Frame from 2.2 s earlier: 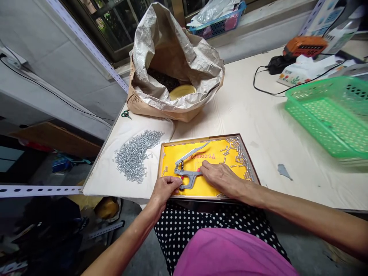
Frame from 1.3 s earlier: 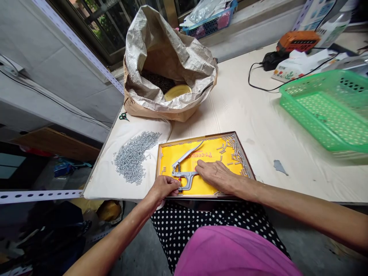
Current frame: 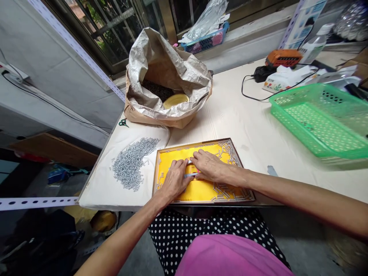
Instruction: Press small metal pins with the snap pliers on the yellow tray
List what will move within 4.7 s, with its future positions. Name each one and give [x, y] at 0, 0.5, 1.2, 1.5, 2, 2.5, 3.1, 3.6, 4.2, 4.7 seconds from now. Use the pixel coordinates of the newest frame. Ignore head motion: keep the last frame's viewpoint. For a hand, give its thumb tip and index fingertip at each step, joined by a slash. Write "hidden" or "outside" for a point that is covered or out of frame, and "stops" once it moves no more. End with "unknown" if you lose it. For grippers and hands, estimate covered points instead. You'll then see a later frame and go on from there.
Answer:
silver snap pliers: [189, 173] [188, 172] [190, 166] [190, 166] [202, 170] [197, 159] [182, 171] [182, 172] stops
small metal pin: hidden hidden hidden hidden [144, 162] [153, 168] [168, 178] [174, 180] [176, 183] [175, 184]
left hand: [192, 176]/[190, 161] [191, 171]/[189, 165] [139, 173]/[141, 172] [148, 162]/[148, 164] [146, 162]/[147, 163] [173, 179]/[170, 185] [171, 177]/[170, 179] [176, 179]/[176, 182] [176, 182]/[176, 186] [178, 183]/[176, 187]
right hand: [195, 174]/[192, 163] [194, 169]/[193, 166] [205, 169]/[204, 173] [206, 171]/[205, 174] [219, 172]/[215, 176] [211, 164]/[214, 165] [196, 171]/[196, 174] stops

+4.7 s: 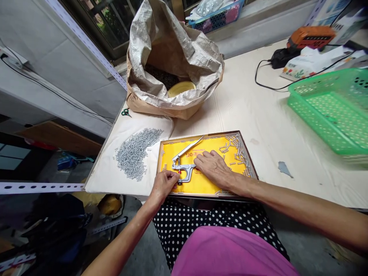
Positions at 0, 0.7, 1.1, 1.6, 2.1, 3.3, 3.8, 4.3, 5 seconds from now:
silver snap pliers: [186, 166] [187, 168] [187, 167] [195, 165] [194, 166] [188, 162] [187, 166] stops
left hand: [181, 175]/[179, 179] [180, 177]/[178, 182] [180, 177]/[179, 183] [198, 166]/[195, 154] [196, 166]/[194, 157] [142, 156]/[146, 154] [149, 151]/[151, 153] [155, 158]/[156, 161] [180, 174]/[178, 177]
right hand: [198, 165]/[198, 168] [196, 169]/[196, 162] [199, 171]/[195, 149] [199, 165]/[199, 157] [199, 166]/[196, 158] [204, 162]/[206, 168] [201, 166]/[202, 171] [204, 165]/[202, 170] [205, 168]/[200, 173]

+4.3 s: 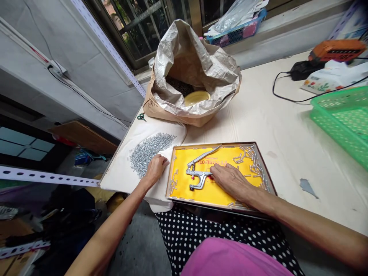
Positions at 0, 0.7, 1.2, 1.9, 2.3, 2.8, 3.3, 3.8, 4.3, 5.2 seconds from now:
silver snap pliers: [200, 172] [199, 175] [200, 174] [200, 176] [200, 178] [200, 177] [206, 177] [207, 171] [199, 173] [211, 165]
small metal pin: hidden [189, 181] [192, 183] [194, 185] [193, 188] [193, 187] hidden hidden hidden hidden
left hand: [167, 162]/[167, 165] [192, 180]/[189, 183] [194, 183]/[192, 186] [197, 189]/[193, 191] [195, 188]/[192, 192] [196, 188]/[193, 192] [209, 184]/[205, 165] [213, 173]/[209, 173] [181, 174]/[183, 172] [185, 170]/[186, 171]
right hand: [217, 174]/[214, 179] [218, 177]/[213, 181] [215, 175]/[213, 178] [216, 178]/[212, 179] [212, 179]/[213, 176] [213, 182]/[207, 160] [212, 180]/[211, 165] [211, 171]/[211, 171] [211, 178]/[213, 177] [225, 171]/[230, 175]

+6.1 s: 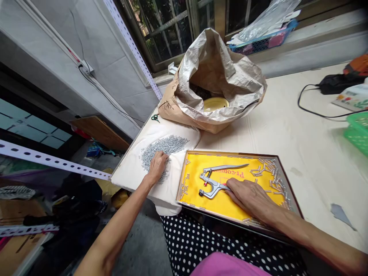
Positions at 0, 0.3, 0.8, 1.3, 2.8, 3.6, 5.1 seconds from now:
small metal pin: hidden [189, 172] [202, 187] [204, 190] hidden hidden hidden
left hand: [166, 157]/[169, 159] [188, 173]/[188, 173] [202, 187]/[202, 190] [208, 190]/[202, 195] [220, 185]/[220, 170] [189, 176]/[192, 176] [169, 156]/[171, 159]
right hand: [227, 189]/[232, 192] [231, 187]/[231, 193] [230, 189]/[227, 191] [227, 185]/[227, 189] [225, 184]/[225, 174] [226, 183]/[227, 188] [225, 185]/[229, 189]

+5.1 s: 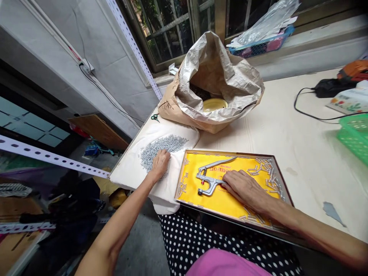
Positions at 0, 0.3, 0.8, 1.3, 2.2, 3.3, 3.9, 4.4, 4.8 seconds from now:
silver snap pliers: [210, 179] [209, 179] [209, 178] [209, 178] [210, 179] [211, 181] [211, 182] [219, 183] [221, 182]
small metal pin: hidden [179, 162] [176, 164] [157, 165] [201, 186] [203, 188] stops
left hand: [169, 156]/[170, 159] [181, 158]/[179, 161] [180, 167]/[177, 166] [162, 165]/[160, 165] [204, 185]/[199, 190] [211, 192]/[200, 194] [209, 191]/[200, 195] [222, 187]/[222, 169] [225, 185]/[221, 184]
right hand: [222, 184]/[227, 188] [215, 179]/[213, 173] [174, 162]/[177, 165] [166, 157]/[167, 156] [226, 185]/[225, 187] [227, 186]/[226, 188] [225, 189]/[223, 169] [224, 189]/[223, 172] [226, 182]/[224, 184]

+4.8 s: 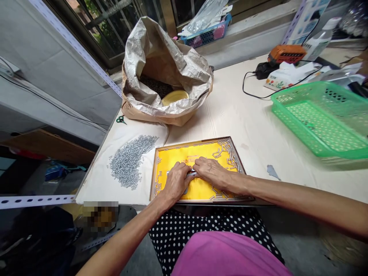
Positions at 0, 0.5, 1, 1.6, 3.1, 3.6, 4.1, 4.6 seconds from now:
silver snap pliers: [191, 172] [181, 176] [186, 171] [185, 171] [183, 173] [184, 174] [183, 174] [183, 177]
left hand: [194, 175]/[193, 175] [174, 183]/[169, 192] [163, 185]/[165, 190] [142, 160]/[141, 164] [180, 179]/[176, 184] [181, 180]/[175, 186] [179, 183]/[176, 188] [180, 187]/[176, 191]

